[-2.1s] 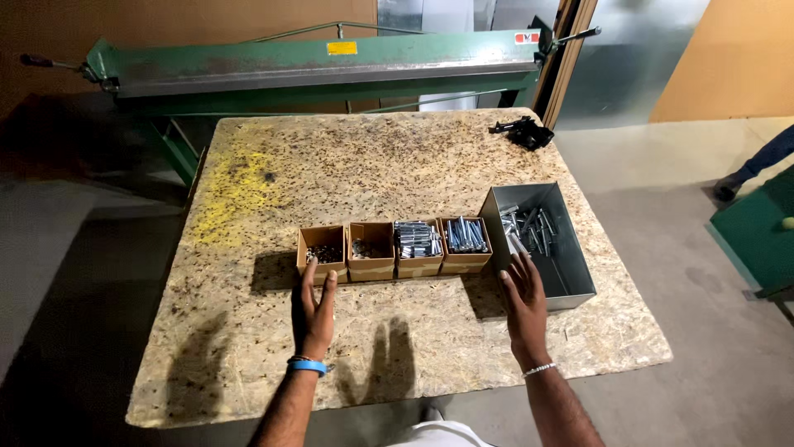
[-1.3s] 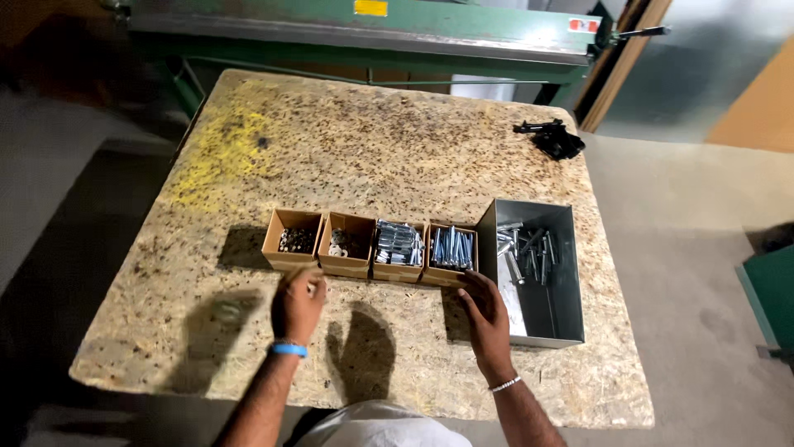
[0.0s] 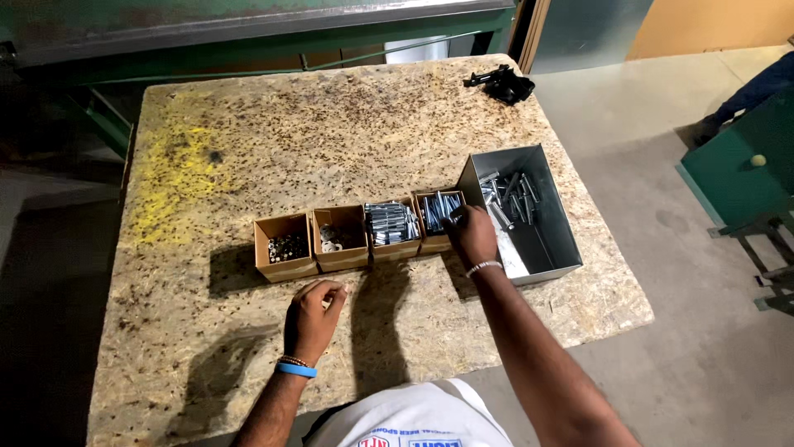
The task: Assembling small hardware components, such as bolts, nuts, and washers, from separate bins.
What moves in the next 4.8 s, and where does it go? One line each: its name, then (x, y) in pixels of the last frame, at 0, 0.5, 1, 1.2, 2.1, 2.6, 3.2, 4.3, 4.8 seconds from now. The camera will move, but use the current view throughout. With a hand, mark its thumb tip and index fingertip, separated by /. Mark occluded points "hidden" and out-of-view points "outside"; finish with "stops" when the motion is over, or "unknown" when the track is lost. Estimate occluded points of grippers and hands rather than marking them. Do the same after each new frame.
long steel bolt: hidden hidden (441, 246) (450, 246) (455, 235) (430, 234) (405, 246) (376, 258) (392, 256)
left hand: (343, 289)/(342, 294) (348, 283)/(346, 283) (374, 243)/(367, 232) (378, 227)/(375, 215) (383, 232)/(381, 227) (367, 258)/(368, 253) (361, 268)/(356, 261) (356, 265)/(334, 247) (338, 248)/(338, 240)
right hand: (440, 224)/(449, 219) (438, 225)/(447, 225) (450, 256)/(453, 255) (458, 253)/(460, 253) (484, 235)/(475, 228) (462, 224)/(452, 220) (442, 236)/(433, 227) (404, 256)/(382, 253) (418, 258)/(407, 257)

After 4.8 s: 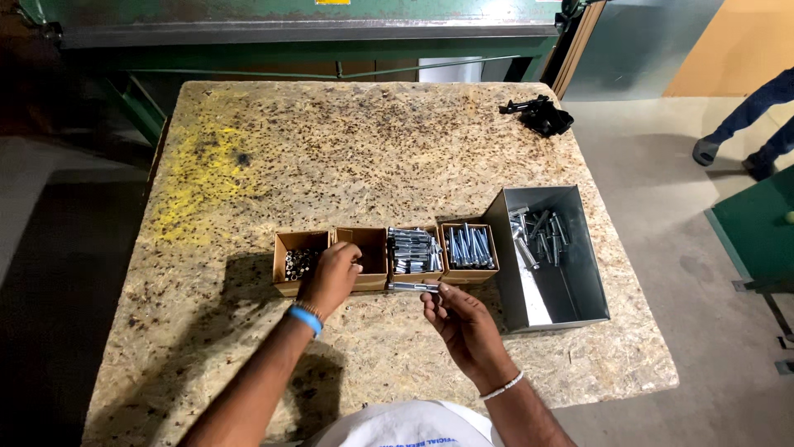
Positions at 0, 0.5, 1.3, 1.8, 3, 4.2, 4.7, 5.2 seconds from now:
long steel bolt: (417, 287) (416, 283) (409, 283) (413, 283) (418, 284) (407, 281) (403, 282) (396, 289)
metal anchor sleeve: (413, 287) (414, 282) (408, 282) (412, 282) (415, 283) (406, 281) (403, 282) (395, 289)
flat steel washer: hidden hidden hidden hidden hidden hidden (366, 268) (357, 291)
left hand: (359, 267)/(361, 259) (358, 260)/(369, 262) (360, 261)/(365, 261) (360, 264)/(366, 258) (355, 262)/(376, 256) (372, 249)/(372, 249) (364, 272)/(365, 265) (358, 292)/(372, 275)
right hand: (444, 292)/(433, 290) (441, 291)/(428, 282) (432, 297)/(416, 277) (435, 294)/(419, 277) (448, 286)/(434, 281) (427, 298)/(414, 278) (426, 298)/(412, 278) (422, 302)/(407, 281)

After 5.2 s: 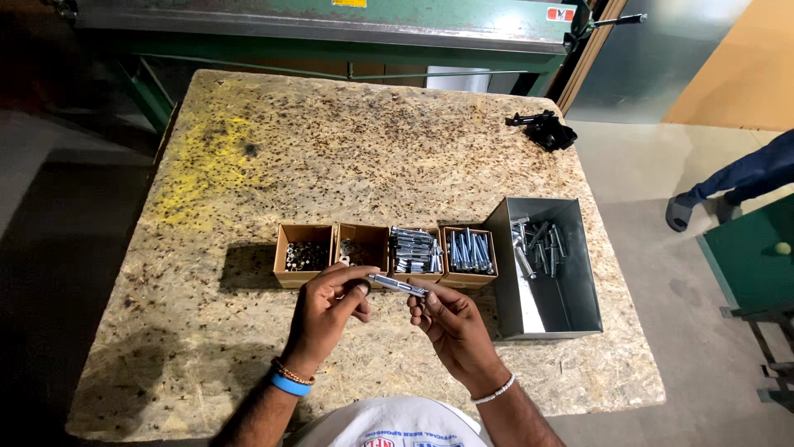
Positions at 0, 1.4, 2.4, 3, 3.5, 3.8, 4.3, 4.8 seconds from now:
flat steel washer: (363, 284) (375, 277) (388, 278) (395, 275) (403, 272) (400, 273) stops
left hand: (364, 285)/(379, 270) (373, 290)/(373, 270) (333, 271)/(340, 255) (305, 255)/(314, 260) (300, 251)/(307, 257) (320, 246)/(321, 249) (382, 270)/(383, 256) (395, 283)/(393, 270)
right hand: (426, 300)/(412, 278) (413, 314)/(405, 292) (405, 315)/(395, 297) (408, 311)/(397, 296) (415, 310)/(405, 294) (416, 310)/(406, 293) (413, 310)/(402, 295) (413, 313)/(401, 300)

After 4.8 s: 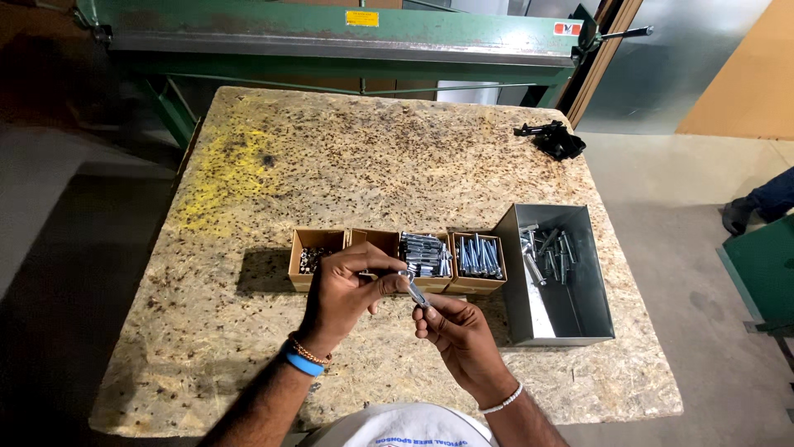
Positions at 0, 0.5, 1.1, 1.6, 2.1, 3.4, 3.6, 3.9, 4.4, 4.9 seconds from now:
long steel bolt: (416, 292) (419, 292) (421, 291) (420, 294) (419, 292) (409, 303) (404, 303) (401, 310) (402, 323) (396, 314)
metal anchor sleeve: (417, 293) (419, 294) (421, 291) (419, 294) (418, 292) (407, 303) (402, 303) (398, 309) (401, 323) (393, 312)
flat steel washer: (408, 278) (406, 280) (402, 283) (397, 286) (396, 285) (384, 300) hidden hidden hidden hidden
small hex nut: (404, 273) (405, 275) (400, 280) (393, 285) (391, 283) hidden hidden hidden hidden hidden
left hand: (406, 282)/(404, 270) (402, 285)/(405, 272) (401, 280)/(396, 283) (395, 292)/(397, 280) (393, 295)/(400, 262) (382, 300)/(376, 311) (378, 295)/(370, 315) (379, 297)/(373, 315) (379, 310)/(378, 313) (373, 302)/(370, 324)
right hand: (424, 315)/(413, 302) (429, 315)/(419, 298) (438, 309)/(431, 292) (438, 312)/(432, 293) (435, 309)/(426, 298) (432, 315)/(421, 299) (433, 317)/(421, 299) (426, 321)/(416, 313) (421, 326)/(417, 350) (416, 319)/(417, 322)

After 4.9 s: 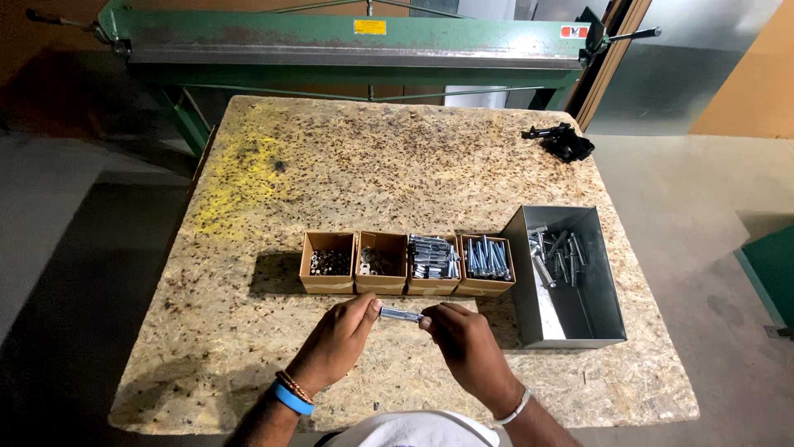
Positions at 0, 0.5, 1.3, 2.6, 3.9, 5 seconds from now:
long steel bolt: (402, 315) (401, 329) (388, 313) (386, 319) hidden (547, 303)
metal anchor sleeve: (399, 314) (400, 330) (386, 313) (386, 319) hidden (547, 303)
left hand: (379, 304)/(377, 325) (380, 315)/(373, 324) (369, 300)/(370, 304) (387, 315)/(386, 321) (383, 309)/(385, 316) (348, 270)/(345, 264)
right hand: (422, 321)/(423, 324) (417, 336)/(422, 354) (405, 322)/(403, 336) (399, 327)/(387, 343) (555, 306)/(564, 310) (454, 284)/(453, 274)

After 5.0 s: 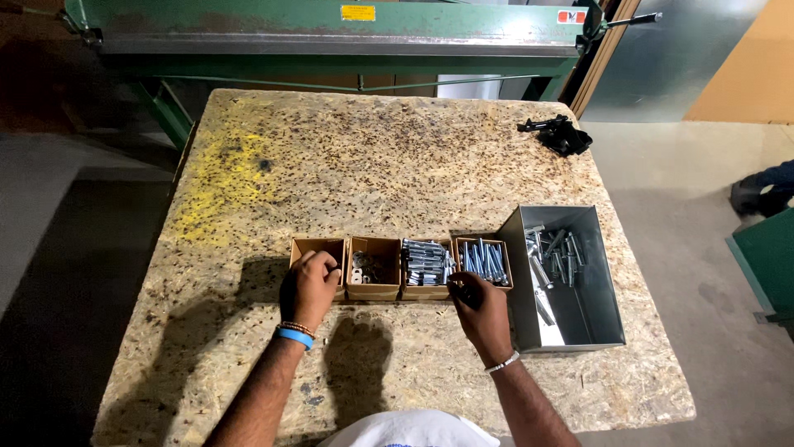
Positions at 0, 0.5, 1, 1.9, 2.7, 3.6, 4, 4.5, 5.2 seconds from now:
long steel bolt: hidden hidden hidden (500, 265) (446, 281) (427, 300) (430, 292) (433, 289) (415, 291)
metal anchor sleeve: hidden hidden hidden hidden (422, 280) (426, 298) (429, 291) (432, 288) (413, 290)
left hand: (337, 276)/(334, 270) (350, 285)/(348, 283) (387, 278)/(383, 273) (431, 249)/(428, 245) (410, 289)/(414, 279) (372, 260)/(371, 266) (376, 258)/(378, 264) (393, 251)/(393, 254) (399, 287)/(401, 270)
right hand: (448, 289)/(448, 278) (482, 283)/(488, 274) (474, 285)/(481, 278) (518, 277)/(517, 275) (469, 281)/(464, 277) (447, 313)/(440, 303) (449, 308)/(442, 297) (446, 308)/(442, 290) (427, 312)/(424, 295)

